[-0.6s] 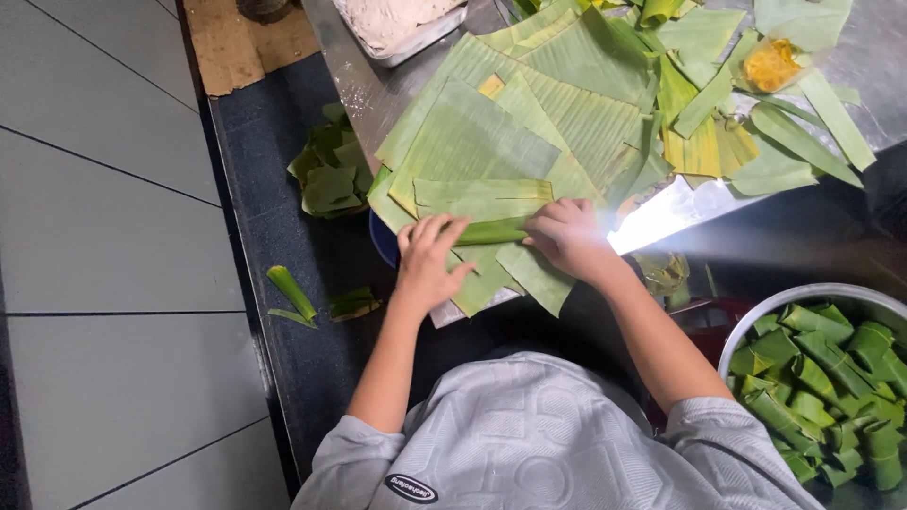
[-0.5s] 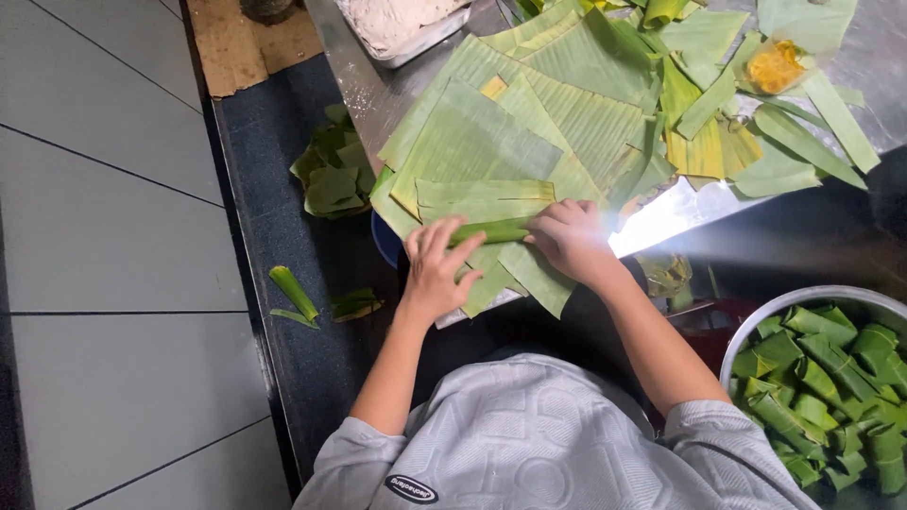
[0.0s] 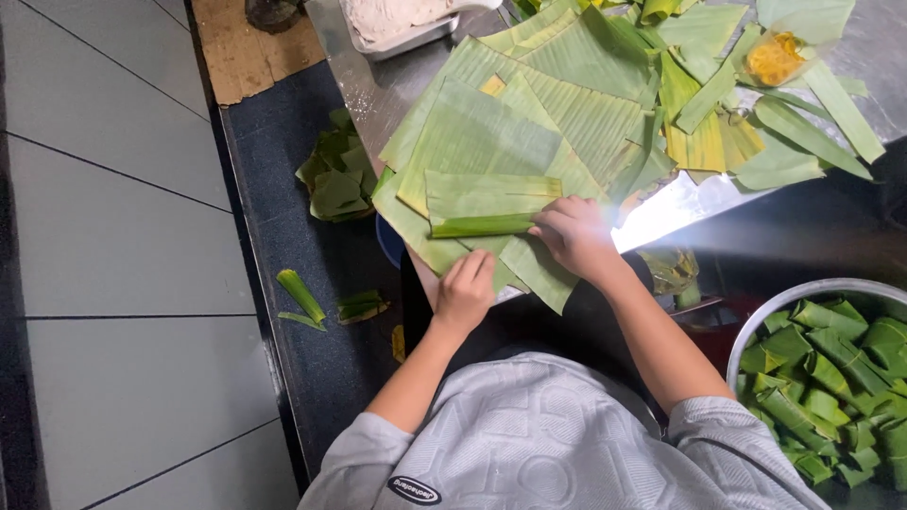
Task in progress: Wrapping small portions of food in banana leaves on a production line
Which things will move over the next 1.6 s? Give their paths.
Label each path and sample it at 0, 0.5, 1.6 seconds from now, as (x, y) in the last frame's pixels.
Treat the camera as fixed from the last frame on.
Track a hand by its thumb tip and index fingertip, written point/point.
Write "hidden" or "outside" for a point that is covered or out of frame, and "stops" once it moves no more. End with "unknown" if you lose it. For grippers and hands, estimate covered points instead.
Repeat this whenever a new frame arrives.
flat pale green banana leaf sheet: (479, 143) (516, 145) (517, 143)
left hand: (486, 262)/(494, 256) (526, 267)/(526, 267) (503, 227)/(508, 214)
right hand: (534, 228)/(535, 223) (541, 243)/(541, 234) (547, 213)/(554, 207)

